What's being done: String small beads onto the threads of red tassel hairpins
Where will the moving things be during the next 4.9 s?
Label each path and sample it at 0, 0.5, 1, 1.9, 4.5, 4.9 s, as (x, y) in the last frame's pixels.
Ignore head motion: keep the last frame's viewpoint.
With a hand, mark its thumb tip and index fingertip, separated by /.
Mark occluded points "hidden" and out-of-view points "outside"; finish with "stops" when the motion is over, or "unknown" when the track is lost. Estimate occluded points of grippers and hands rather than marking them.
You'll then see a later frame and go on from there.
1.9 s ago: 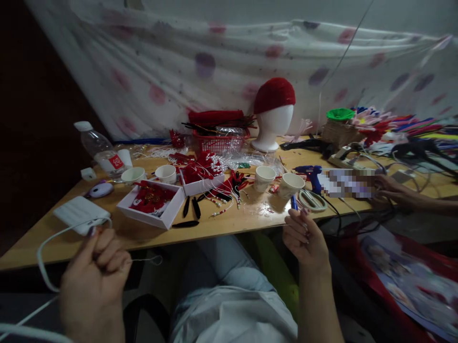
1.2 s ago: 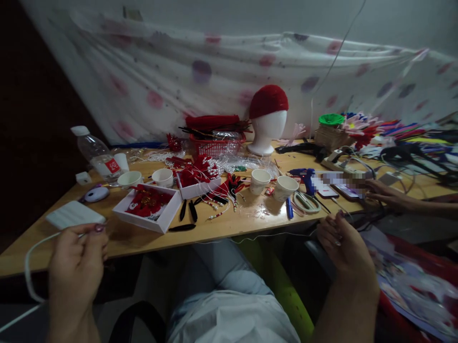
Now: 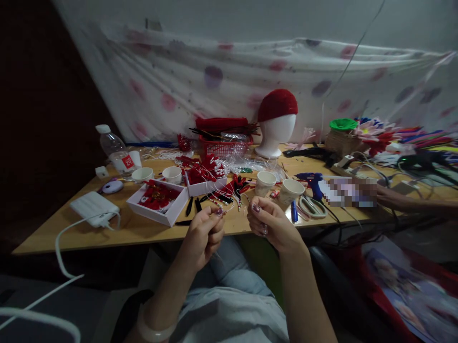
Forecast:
thin white beading thread: (235, 211) (213, 210) (150, 249) (218, 241) (221, 228) (217, 244)
left hand: (230, 210)/(219, 215) (179, 203)/(169, 208) (111, 210)/(100, 214) (171, 215)/(167, 220) unknown
right hand: (251, 209)/(255, 213) (282, 208)/(282, 214) (299, 205)/(299, 212) (262, 218)/(267, 235) (225, 224)/(218, 227) (212, 246)/(216, 241)

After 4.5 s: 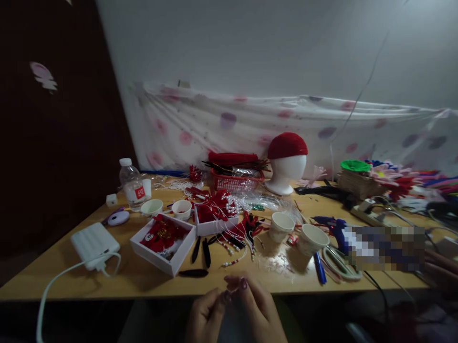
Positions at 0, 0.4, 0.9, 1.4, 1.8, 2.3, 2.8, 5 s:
thin white beading thread: (233, 291) (227, 314) (243, 308) (243, 307) (243, 308) (249, 304) (271, 300) (132, 207)
right hand: (240, 286)/(229, 286) (222, 319)/(226, 308) (248, 318)/(246, 303) (264, 305)/(262, 298) (256, 312)/(248, 295) (263, 296)/(258, 293) (312, 267)/(308, 265) unknown

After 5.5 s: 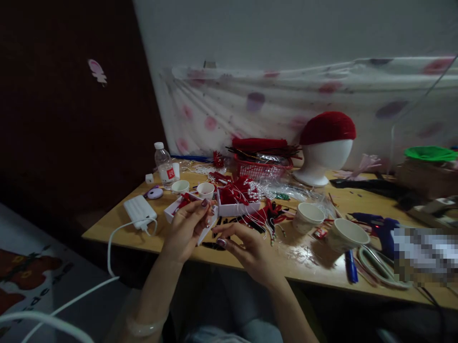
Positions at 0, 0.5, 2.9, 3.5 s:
thin white beading thread: (213, 219) (231, 224) (195, 188) (288, 172)
left hand: (213, 202)/(213, 203) (218, 209)/(214, 211) (86, 187)/(93, 188) (278, 203)/(272, 191)
right hand: (217, 238)/(216, 242) (256, 237)/(254, 241) (317, 179)/(322, 186) (316, 139)/(314, 149)

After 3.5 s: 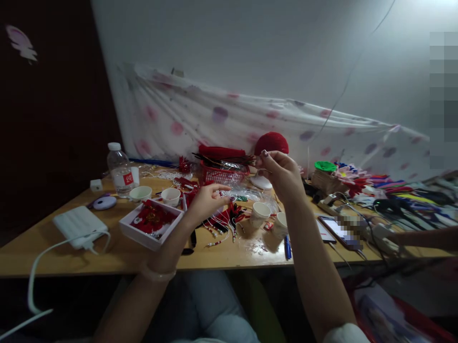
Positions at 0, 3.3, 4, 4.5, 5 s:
thin white beading thread: (245, 176) (260, 206) (246, 199) (268, 195) (263, 178)
left hand: (237, 202)/(233, 192) (170, 179)/(171, 180) (164, 175)/(167, 176) (203, 202)/(199, 197) (219, 187)/(216, 193)
right hand: (261, 152)/(262, 160) (351, 224)/(362, 233) (362, 214)/(355, 214) (350, 178)/(360, 193) (318, 164)/(330, 174)

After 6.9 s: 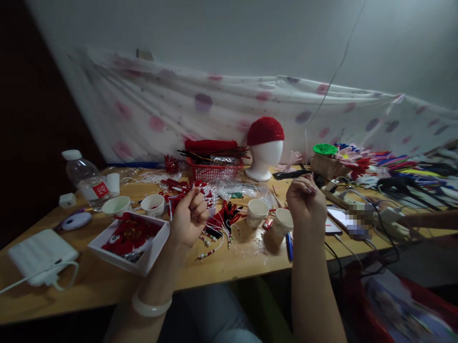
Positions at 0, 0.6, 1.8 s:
thin white beading thread: (247, 186) (244, 196) (240, 209)
left hand: (195, 189)/(198, 194) (183, 186)/(177, 203) (185, 183)/(179, 194)
right hand: (303, 175)/(318, 181) (326, 194)/(337, 208) (318, 231)/(324, 233)

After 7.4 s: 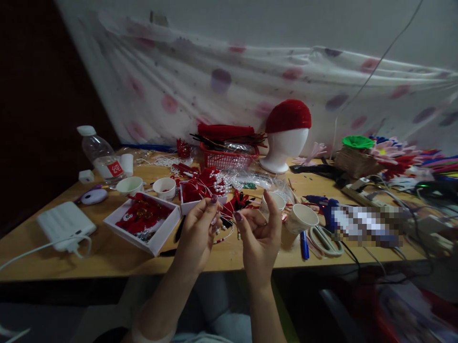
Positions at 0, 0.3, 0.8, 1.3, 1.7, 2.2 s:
thin white beading thread: (225, 219) (226, 219) (224, 222) (228, 224) (232, 229) (233, 229)
left hand: (227, 199)/(218, 207) (229, 199)/(219, 209) (228, 201)/(227, 211) (230, 210)/(226, 222) (238, 215)/(233, 231) (230, 219)/(231, 222)
right hand: (240, 214)/(265, 192) (240, 223)/(265, 198) (233, 233)/(261, 203) (237, 232)/(258, 204) (234, 235)/(260, 204) (242, 230)/(265, 202)

